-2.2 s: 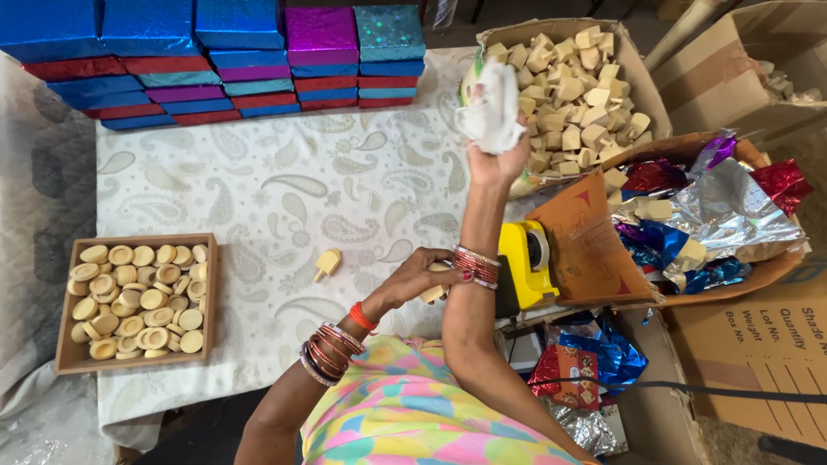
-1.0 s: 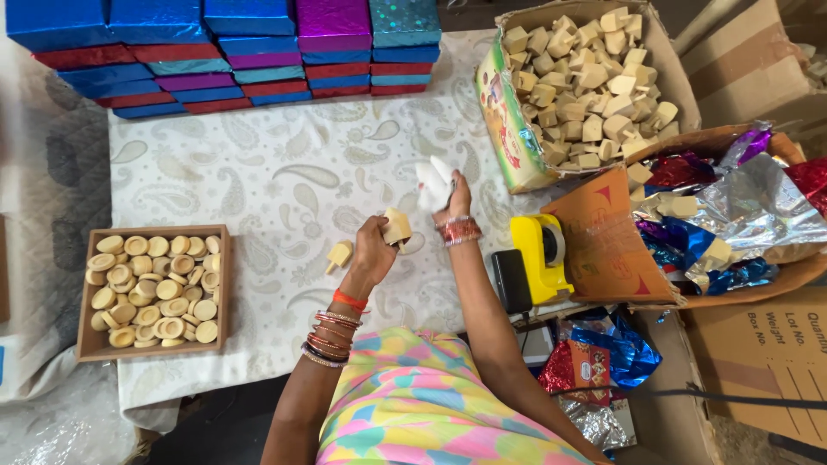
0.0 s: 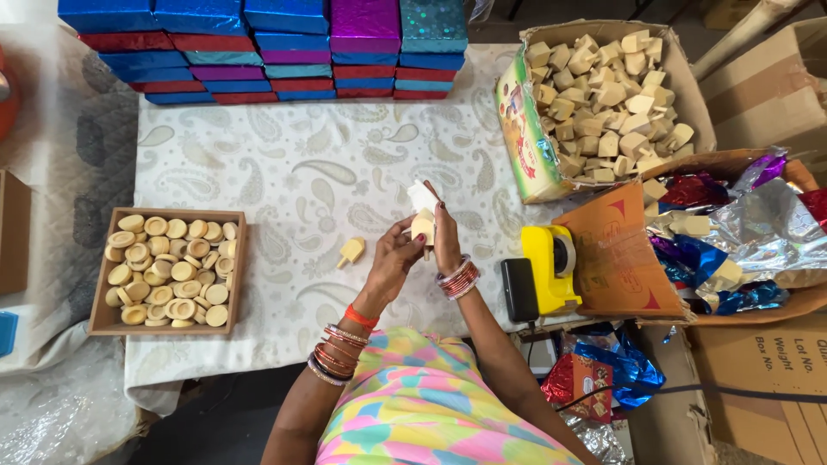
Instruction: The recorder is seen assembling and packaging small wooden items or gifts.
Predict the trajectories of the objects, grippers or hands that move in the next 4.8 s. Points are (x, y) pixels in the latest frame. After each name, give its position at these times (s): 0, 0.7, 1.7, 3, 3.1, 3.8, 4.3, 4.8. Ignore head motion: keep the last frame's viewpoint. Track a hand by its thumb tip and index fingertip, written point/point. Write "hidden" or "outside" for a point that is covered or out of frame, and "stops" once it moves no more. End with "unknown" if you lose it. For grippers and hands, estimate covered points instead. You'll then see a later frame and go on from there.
white wiping cloth: (423, 196) (407, 228) (418, 229) (422, 216) (424, 216) (415, 227) (420, 218) (426, 222)
wooden spinning top: (423, 229) (394, 215) (402, 226) (421, 242) (426, 246) (401, 237) (410, 244) (423, 238)
left hand: (418, 235)/(418, 217) (395, 229)/(388, 207) (400, 236)/(397, 219) (416, 252)/(414, 234) (421, 254)/(419, 235) (412, 248)/(381, 223) (421, 252)/(393, 231) (425, 251)/(405, 228)
right hand: (437, 210)/(425, 191) (413, 240)/(409, 212) (428, 242)/(421, 221) (435, 233)/(428, 205) (440, 227)/(430, 202) (416, 251)/(409, 226) (423, 238)/(415, 220) (447, 229)/(429, 216)

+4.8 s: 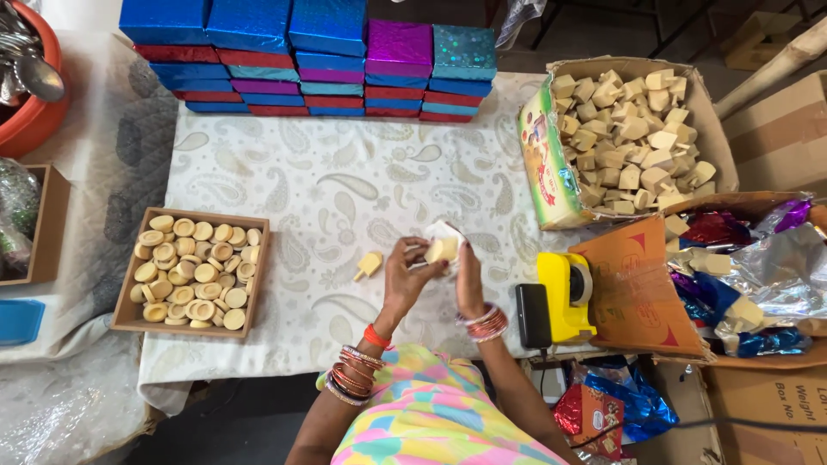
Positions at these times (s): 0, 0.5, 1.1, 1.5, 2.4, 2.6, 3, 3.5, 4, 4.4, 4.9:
white wiping cloth: (446, 235) (446, 241) (459, 259) (439, 256) (450, 240) (446, 238) (436, 250) (440, 249) (437, 255) (447, 244) (450, 231)
wooden spinning top: (442, 251) (448, 259) (449, 276) (430, 241) (433, 238) (435, 242) (420, 239) (423, 237) (421, 242) (429, 242) (441, 247)
left hand: (443, 264)/(425, 240) (438, 263)/(438, 250) (431, 267)/(444, 269) (430, 255)/(417, 235) (429, 249)/(421, 235) (431, 255)/(427, 244) (421, 251)/(415, 242) (423, 250)/(418, 239) (420, 253)/(420, 246) (428, 250)/(431, 243) (435, 256)/(437, 247)
right hand: (467, 243)/(449, 230) (472, 242)/(445, 232) (473, 243)/(447, 250) (447, 265)/(449, 238) (452, 259)/(439, 245) (456, 254)/(452, 232) (440, 271)/(441, 236) (439, 267)/(442, 234) (437, 272)/(442, 239) (447, 265)/(448, 236) (463, 253)/(454, 228)

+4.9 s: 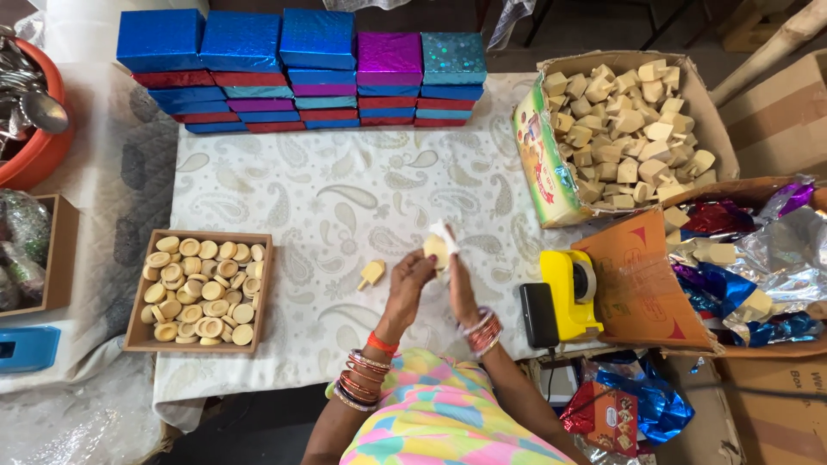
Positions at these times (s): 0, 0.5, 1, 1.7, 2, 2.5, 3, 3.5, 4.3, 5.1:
white wiping cloth: (443, 234) (443, 237) (447, 236) (424, 262) (443, 230) (444, 230) (442, 236) (443, 233) (418, 266) (437, 240)
wooden spinning top: (435, 251) (433, 253) (436, 255) (413, 244) (436, 256) (438, 259) (438, 264) (438, 264) (407, 247) (432, 259)
left hand: (429, 260)/(432, 251) (426, 260)/(430, 254) (427, 260)/(434, 257) (410, 255)/(416, 249) (427, 266)/(429, 252) (429, 267)/(431, 252) (428, 270)/(430, 257) (428, 268)/(432, 256) (408, 264)/(404, 247) (431, 270)/(432, 250)
right hand: (456, 255)/(447, 231) (450, 261)/(447, 233) (448, 259)/(447, 227) (427, 279)/(427, 245) (448, 249)/(444, 220) (451, 248)/(445, 219) (450, 252)/(444, 226) (448, 249)/(443, 221) (421, 281)/(419, 248) (446, 250)/(439, 225)

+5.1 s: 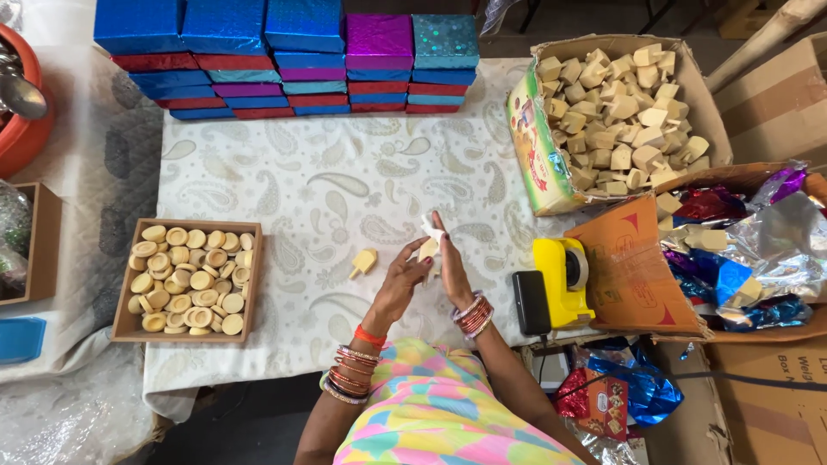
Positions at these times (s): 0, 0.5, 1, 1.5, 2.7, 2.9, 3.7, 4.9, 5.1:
white wiping cloth: (433, 230) (431, 230) (426, 239) (423, 240) (430, 233) (427, 243) (425, 241) (437, 226) (418, 256)
left hand: (427, 260)/(428, 240) (423, 263)/(423, 243) (416, 260)/(416, 241) (415, 260)/(418, 244) (421, 261)/(425, 247) (410, 253)/(406, 240) (409, 259)/(412, 253) (427, 260)/(427, 250) (415, 250)/(414, 241)
right hand: (442, 240)/(435, 215) (438, 244)/(437, 218) (430, 255)/(429, 225) (426, 260)/(424, 227) (436, 249)/(432, 221) (427, 262)/(426, 232) (423, 261)/(424, 231) (437, 243)/(435, 216) (416, 275)/(417, 243)

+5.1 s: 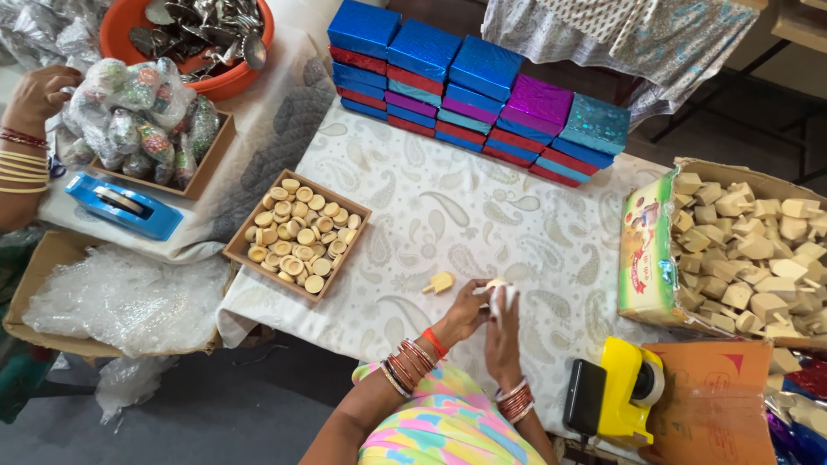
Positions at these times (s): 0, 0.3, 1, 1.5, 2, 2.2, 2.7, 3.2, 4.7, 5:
white wiping cloth: (503, 298) (529, 286) (532, 287) (541, 285) (534, 282) (509, 290) (513, 299) (511, 298) (528, 278) (514, 289)
wooden spinning top: (496, 287) (516, 312) (517, 302) (519, 307) (515, 306) (496, 277) (501, 281) (498, 282) (504, 292) (498, 278)
left hand: (494, 294)/(496, 286) (508, 305)/(512, 298) (517, 305)/(518, 297) (519, 306)/(516, 303) (513, 300)/(512, 299) (502, 281)/(502, 283) (506, 287)/(507, 288) (500, 287)/(501, 285) (497, 292)/(504, 289) (495, 284)/(501, 281)
right hand: (494, 315)/(506, 287) (537, 297)/(536, 276) (538, 307)/(542, 282) (538, 303)/(547, 277) (536, 300)/(544, 274) (503, 311)/(516, 279) (507, 317)/(522, 288) (503, 317)/(515, 286) (526, 295)/(532, 270) (506, 307)/(519, 279)

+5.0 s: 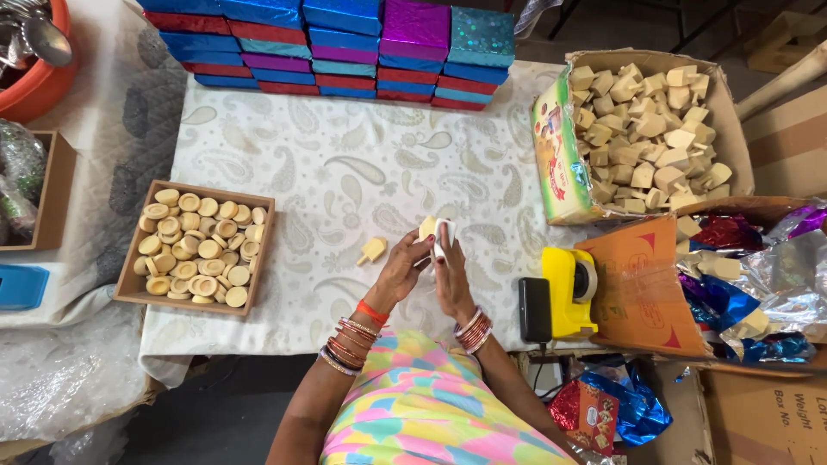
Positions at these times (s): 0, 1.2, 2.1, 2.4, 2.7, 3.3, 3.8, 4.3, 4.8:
wooden spinning top: (428, 230) (426, 237) (443, 251) (432, 241) (431, 236) (428, 238) (439, 246) (444, 260) (446, 264)
left hand: (426, 237)/(432, 231) (424, 249)/(426, 239) (436, 256)/(432, 237) (424, 246)/(429, 240) (424, 244)/(430, 240) (425, 244)/(432, 243) (435, 253)/(438, 244) (435, 259)/(442, 253) (437, 265)/(443, 255)
right hand: (440, 259)/(446, 226) (434, 264)/(438, 230) (456, 244)/(452, 226) (441, 260)/(449, 229) (446, 252)/(449, 221) (445, 263)/(445, 234) (456, 255)/(455, 225) (457, 248)/(456, 222) (468, 242)/(459, 221)

